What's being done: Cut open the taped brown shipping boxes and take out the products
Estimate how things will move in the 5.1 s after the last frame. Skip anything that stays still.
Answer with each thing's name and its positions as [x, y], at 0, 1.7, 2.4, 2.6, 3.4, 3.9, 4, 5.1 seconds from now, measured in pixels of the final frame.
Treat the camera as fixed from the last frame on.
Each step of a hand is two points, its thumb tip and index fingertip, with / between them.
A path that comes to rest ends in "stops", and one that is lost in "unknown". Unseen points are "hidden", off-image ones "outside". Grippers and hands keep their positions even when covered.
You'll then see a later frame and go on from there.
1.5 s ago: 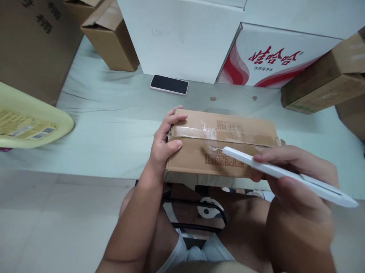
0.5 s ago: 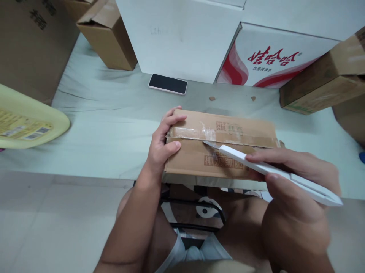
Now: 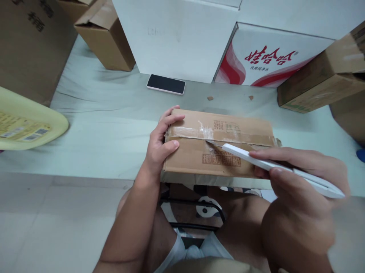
brown shipping box with green print: [219, 144] [215, 142] [218, 165] [218, 169] [227, 157] [227, 164] [223, 164] [161, 116]
light blue product box: hidden hidden [224, 154] [224, 154] [224, 154] [207, 161] [204, 155] hidden
left hand: [182, 148]/[184, 119] [162, 138]/[167, 110] [187, 147]/[198, 136] [188, 153]/[201, 153] [193, 172]/[185, 152] [175, 161]/[186, 151] [173, 160]/[184, 151] [87, 118]/[69, 109]
right hand: [262, 167]/[254, 159] [268, 142]/[263, 137] [289, 205]/[266, 185] [310, 194]/[241, 176] [291, 174]/[299, 183] [204, 158]/[189, 158] [213, 163]/[192, 158] unknown

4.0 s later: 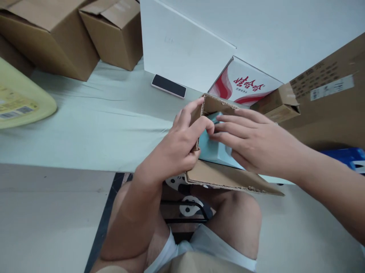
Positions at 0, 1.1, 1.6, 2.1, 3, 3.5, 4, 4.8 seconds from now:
brown shipping box with green print: [228, 152] [177, 112] [135, 101] stops
light blue product box: [217, 144] hidden [256, 119] [245, 129] [244, 113] [338, 29] [359, 91] [291, 120]
left hand: [200, 144]/[212, 136] [124, 102]/[113, 91] unknown

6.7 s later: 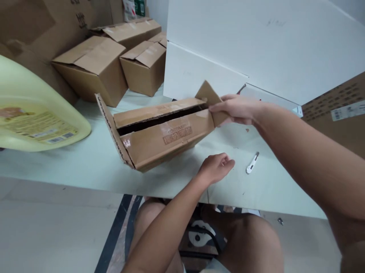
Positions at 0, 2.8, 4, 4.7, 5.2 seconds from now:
brown shipping box with green print: [165, 133] hidden [295, 124] stops
white utility knife: [252, 163] [252, 163] [252, 163] [265, 165] [292, 175]
plain brown shipping box: [93, 70] [99, 76] [233, 153] [240, 160] [239, 163]
left hand: [233, 162]/[228, 168] [190, 149]/[192, 153] [211, 147]/[206, 130] [214, 158]/[206, 140] [214, 164]/[210, 150]
right hand: [206, 109]/[208, 109] [112, 100]/[107, 80] [245, 161]/[243, 157] [270, 165]/[263, 157] [295, 178]/[281, 169]

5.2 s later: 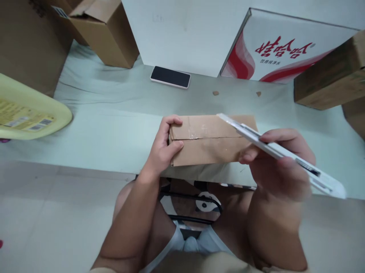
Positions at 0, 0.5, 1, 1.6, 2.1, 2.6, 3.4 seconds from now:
white utility knife: [279, 154] [266, 173] [264, 167] [305, 169] [263, 143] hidden hidden
plain brown shipping box: [212, 140] [213, 140] [212, 139] [213, 138] [214, 137] [221, 138] [218, 148]
left hand: [183, 142]/[179, 125] [184, 142]/[180, 126] [186, 142]/[180, 126] [183, 141]/[178, 123] [184, 137]/[168, 114] [174, 118]/[171, 125] [169, 135]/[168, 141]
right hand: [281, 158]/[265, 144] [232, 164]/[225, 161] [233, 157]/[229, 155] [265, 152]/[265, 150] [259, 142]/[256, 135] [290, 136]/[266, 145] [282, 167]/[259, 156]

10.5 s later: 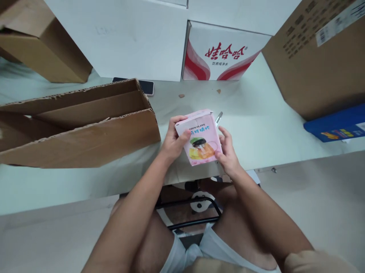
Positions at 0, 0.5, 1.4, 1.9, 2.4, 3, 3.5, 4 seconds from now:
plain brown shipping box: [80, 129] [80, 129] [80, 129] [80, 129] [116, 103] [288, 87] [272, 67] [263, 60]
pink product box: [200, 138] [247, 121] [241, 59] [241, 59] hidden hidden hidden hidden
left hand: [189, 131]/[184, 120] [191, 128]/[187, 119] [184, 120]/[183, 135] [194, 139]/[180, 146] [190, 147]/[175, 155] [193, 145]/[180, 151] [191, 135]/[179, 143] [192, 135]/[180, 143]
right hand: [214, 154]/[217, 129] [258, 130]/[251, 122] [254, 73]/[247, 80] [169, 78]/[171, 71] [192, 80]/[193, 80] [310, 117]/[308, 108] [300, 71]/[293, 72] [276, 55]/[260, 72]

